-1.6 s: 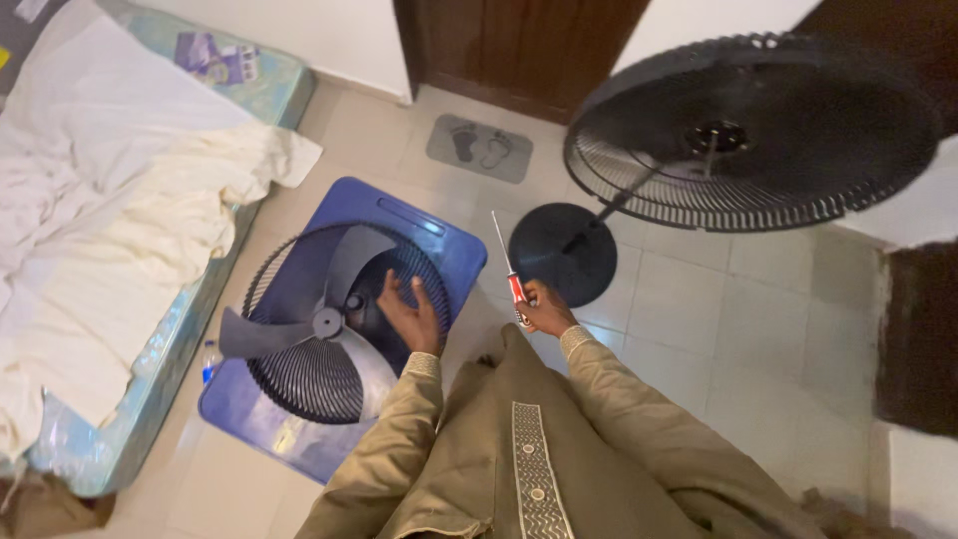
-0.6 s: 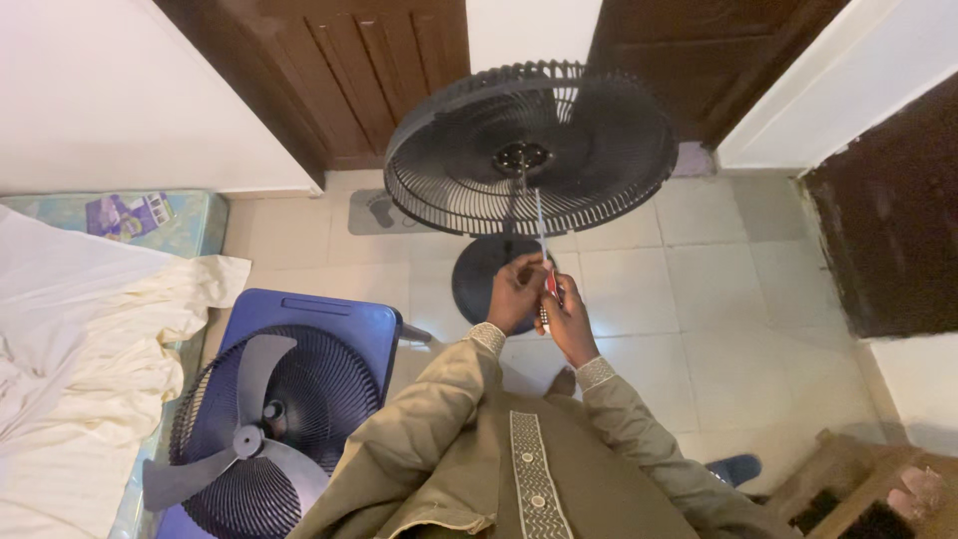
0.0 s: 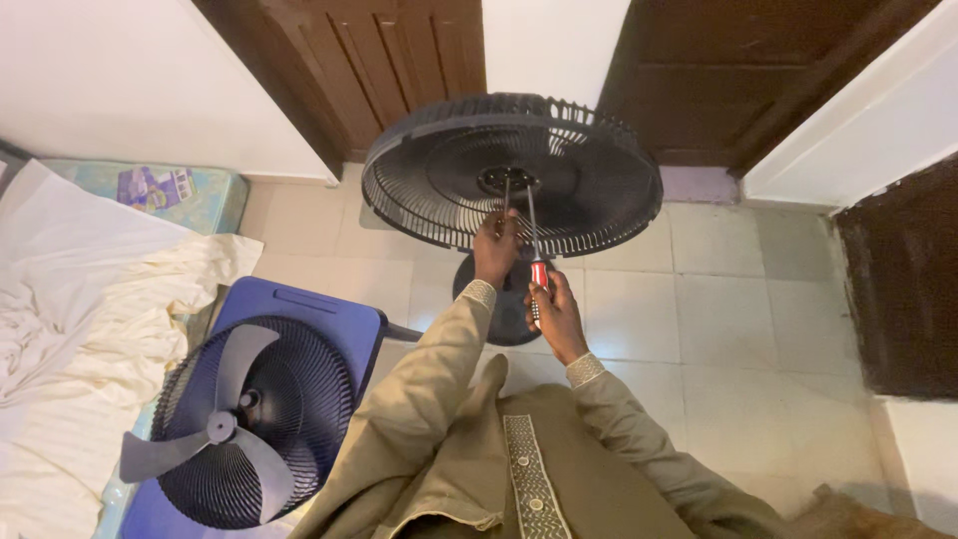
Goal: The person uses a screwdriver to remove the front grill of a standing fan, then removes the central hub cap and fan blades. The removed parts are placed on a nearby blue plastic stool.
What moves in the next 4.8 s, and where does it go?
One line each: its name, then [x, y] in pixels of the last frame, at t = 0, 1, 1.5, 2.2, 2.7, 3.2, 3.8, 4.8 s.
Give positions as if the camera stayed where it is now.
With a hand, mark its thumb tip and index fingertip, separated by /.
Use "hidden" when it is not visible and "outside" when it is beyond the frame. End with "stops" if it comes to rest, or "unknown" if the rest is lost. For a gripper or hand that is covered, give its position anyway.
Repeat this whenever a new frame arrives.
right hand: [533, 286]/[534, 276] [528, 283]/[528, 278] [530, 282]/[530, 276] [530, 281]/[530, 277] [530, 282]/[531, 275] [533, 279]/[530, 276] [539, 265]/[517, 262] [546, 263]/[524, 268]

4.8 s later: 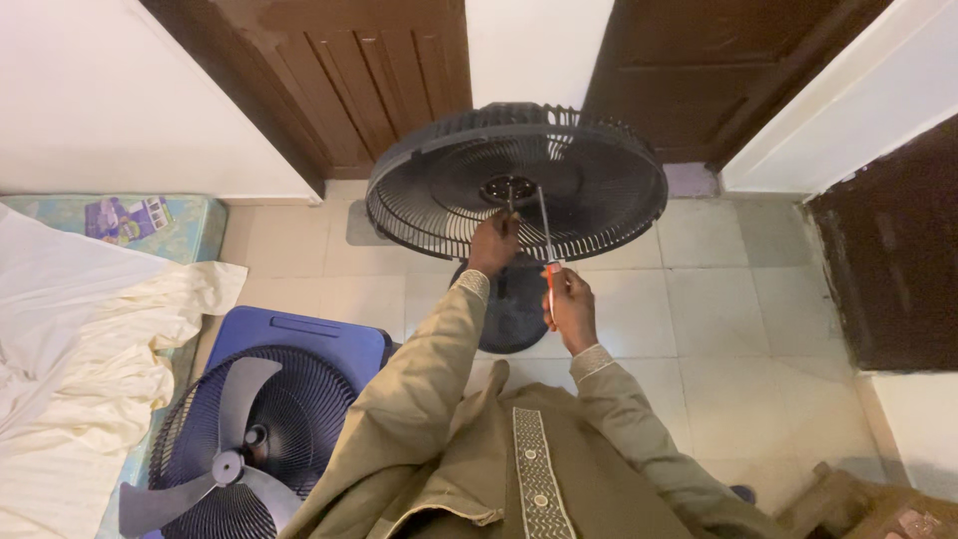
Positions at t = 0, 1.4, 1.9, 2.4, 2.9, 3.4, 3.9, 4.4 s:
right hand: [560, 267]/[537, 273] [566, 274]/[564, 261] [553, 277]/[556, 263] [558, 274]/[533, 279] [566, 276]/[545, 281] [569, 271]/[551, 272] [570, 274]/[557, 269] [559, 277]/[559, 270]

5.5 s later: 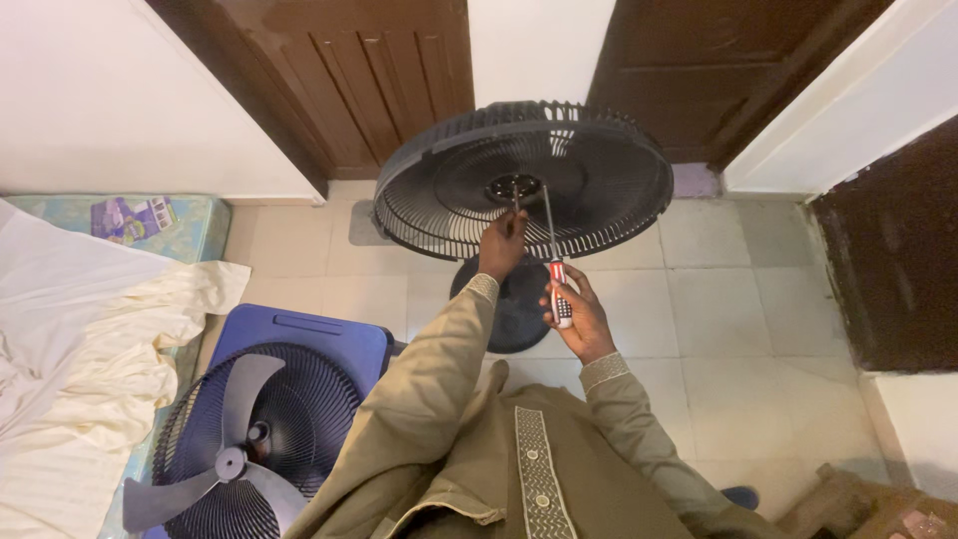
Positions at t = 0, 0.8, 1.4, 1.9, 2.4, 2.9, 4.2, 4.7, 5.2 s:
left hand: [523, 212]/[521, 228] [526, 213]/[523, 227] [525, 214]/[520, 228] [550, 229]/[546, 235] [547, 228]/[554, 234] [544, 220]/[557, 223] [547, 216]/[547, 222] [551, 222]/[553, 232] [547, 226]/[560, 232]
right hand: [565, 279]/[557, 269] [563, 277]/[557, 273] [573, 273]/[554, 276] [567, 277]/[553, 273] [565, 278]/[541, 281] [565, 281]/[551, 278] [549, 288]/[557, 272] [554, 289]/[565, 279] [565, 286]/[558, 281]

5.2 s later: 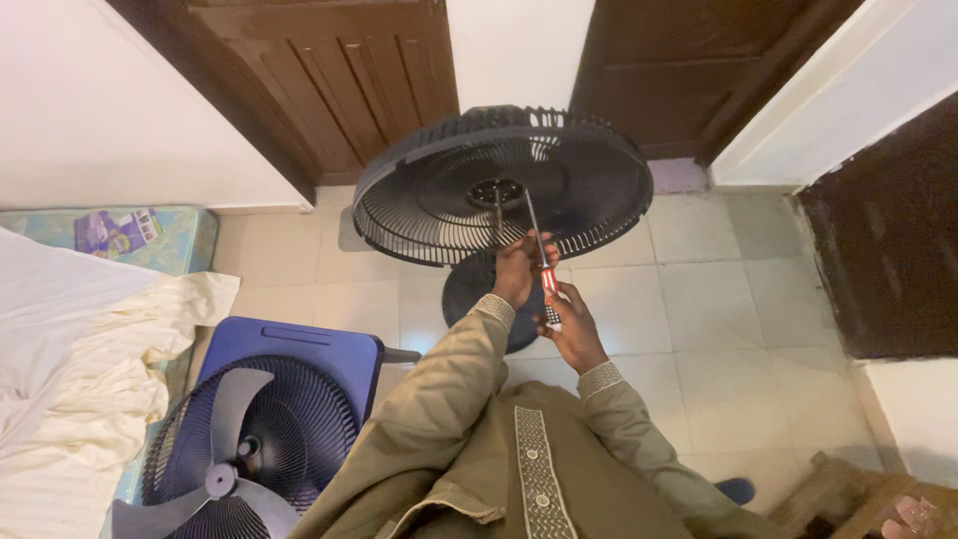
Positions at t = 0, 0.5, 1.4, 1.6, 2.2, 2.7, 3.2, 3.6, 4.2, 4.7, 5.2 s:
red and white handled screwdriver: [546, 271] [550, 281] [536, 326] [530, 325] [478, 337] [411, 354] [392, 373] [359, 334] [343, 334] [346, 333] [368, 330]
small metal screw: hidden hidden [496, 266] [484, 266] [424, 296] [351, 345] [328, 372] hidden hidden hidden [346, 360]
left hand: [533, 232]/[546, 237] [521, 197]/[534, 200] [504, 257]/[512, 252] [478, 266]/[493, 263] [420, 294]/[425, 292] [345, 346]/[352, 343] [305, 383]/[313, 375] [331, 350]/[332, 350] [331, 351]/[334, 359] [344, 345]/[337, 352] [339, 368]/[329, 363]
right hand: [552, 293]/[546, 287] [549, 303]/[544, 298] [541, 351]/[540, 336] [537, 353]/[535, 338] [481, 345]/[479, 338] [412, 360]/[412, 361] [387, 372]/[387, 381] [356, 345]/[353, 338] [337, 344]/[338, 336] [340, 344]/[338, 339] [357, 338]/[356, 332]

